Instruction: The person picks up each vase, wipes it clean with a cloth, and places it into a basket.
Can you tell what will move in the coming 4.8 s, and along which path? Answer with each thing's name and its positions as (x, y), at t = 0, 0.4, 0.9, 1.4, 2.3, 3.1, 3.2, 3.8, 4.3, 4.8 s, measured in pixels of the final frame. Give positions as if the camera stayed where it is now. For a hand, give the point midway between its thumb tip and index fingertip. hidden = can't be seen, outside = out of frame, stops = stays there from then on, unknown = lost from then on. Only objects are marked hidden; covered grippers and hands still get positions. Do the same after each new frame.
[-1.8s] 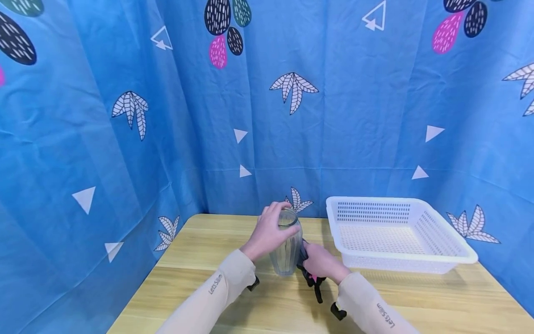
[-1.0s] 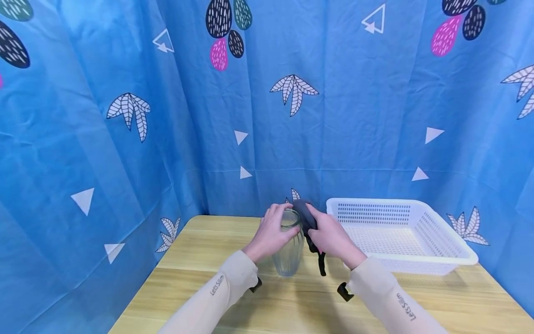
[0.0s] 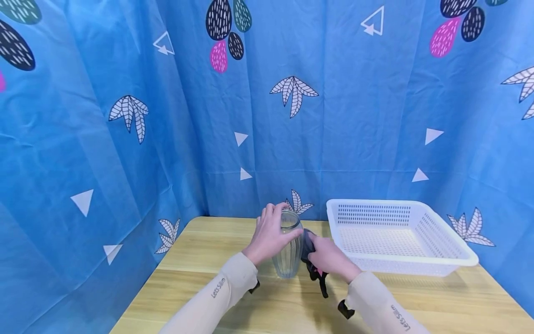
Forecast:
dark gray cloth: (310, 250) (309, 229) (309, 254) (309, 260) (309, 243) (311, 247) (311, 242) (309, 246) (310, 262) (309, 231)
right hand: (303, 246) (305, 220) (303, 249) (303, 251) (302, 236) (305, 242) (307, 233) (304, 241) (306, 255) (307, 224)

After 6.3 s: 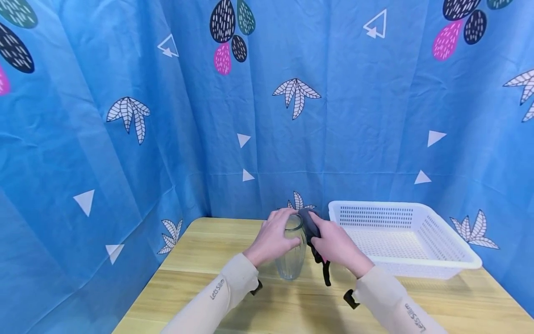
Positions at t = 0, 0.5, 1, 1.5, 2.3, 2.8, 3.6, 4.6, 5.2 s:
dark gray cloth: (312, 233) (311, 248) (310, 266) (310, 243) (309, 262) (309, 252) (308, 251) (312, 236) (309, 266)
right hand: (307, 226) (304, 243) (304, 258) (307, 234) (302, 250) (304, 245) (302, 246) (307, 228) (304, 257)

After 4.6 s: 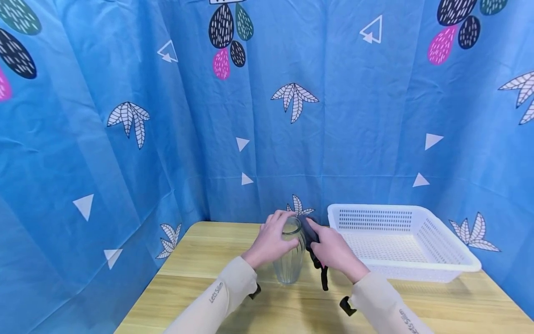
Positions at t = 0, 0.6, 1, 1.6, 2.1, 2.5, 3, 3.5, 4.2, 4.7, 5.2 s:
dark gray cloth: (311, 239) (309, 270) (311, 258) (310, 242) (310, 271) (311, 255) (309, 236) (309, 272) (312, 238) (308, 250) (309, 268)
right hand: (306, 232) (303, 260) (304, 250) (305, 234) (302, 262) (305, 247) (303, 228) (301, 258) (306, 231) (302, 244) (303, 260)

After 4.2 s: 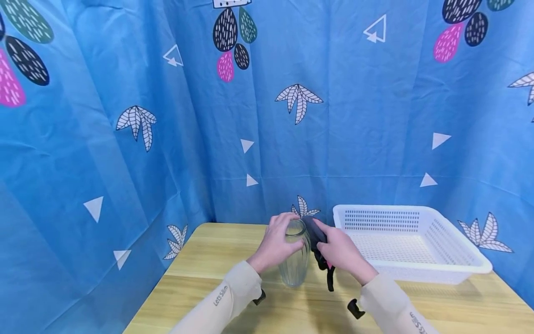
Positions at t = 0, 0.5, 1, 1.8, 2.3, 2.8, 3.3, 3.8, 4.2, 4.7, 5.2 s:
dark gray cloth: (317, 239) (314, 251) (314, 269) (315, 243) (313, 272) (316, 244) (314, 255) (314, 266) (316, 235) (315, 253) (314, 271)
right hand: (311, 232) (308, 245) (308, 261) (310, 237) (308, 263) (311, 237) (307, 249) (308, 256) (311, 230) (307, 247) (308, 266)

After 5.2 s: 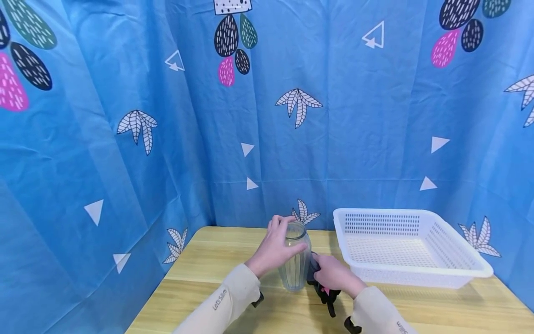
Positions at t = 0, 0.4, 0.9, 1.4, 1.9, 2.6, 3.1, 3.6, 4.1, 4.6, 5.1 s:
dark gray cloth: (315, 275) (318, 248) (316, 253) (315, 275) (318, 249) (314, 270) (316, 268) (317, 242) (315, 253) (315, 273) (316, 237)
right hand: (308, 269) (312, 240) (310, 249) (311, 267) (312, 242) (308, 265) (309, 262) (312, 234) (309, 247) (309, 264) (310, 231)

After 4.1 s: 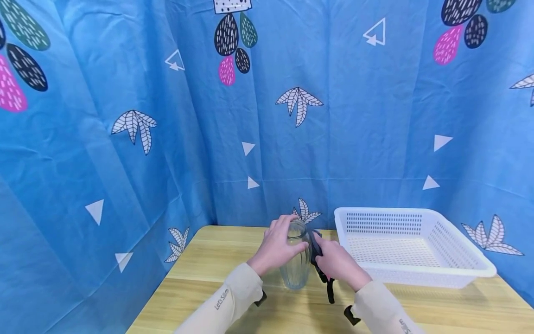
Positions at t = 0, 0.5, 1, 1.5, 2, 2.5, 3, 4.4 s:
dark gray cloth: (316, 252) (315, 272) (317, 236) (317, 252) (318, 272) (319, 239) (318, 254) (316, 247)
right hand: (310, 246) (310, 263) (311, 230) (310, 245) (312, 261) (313, 233) (311, 247) (310, 239)

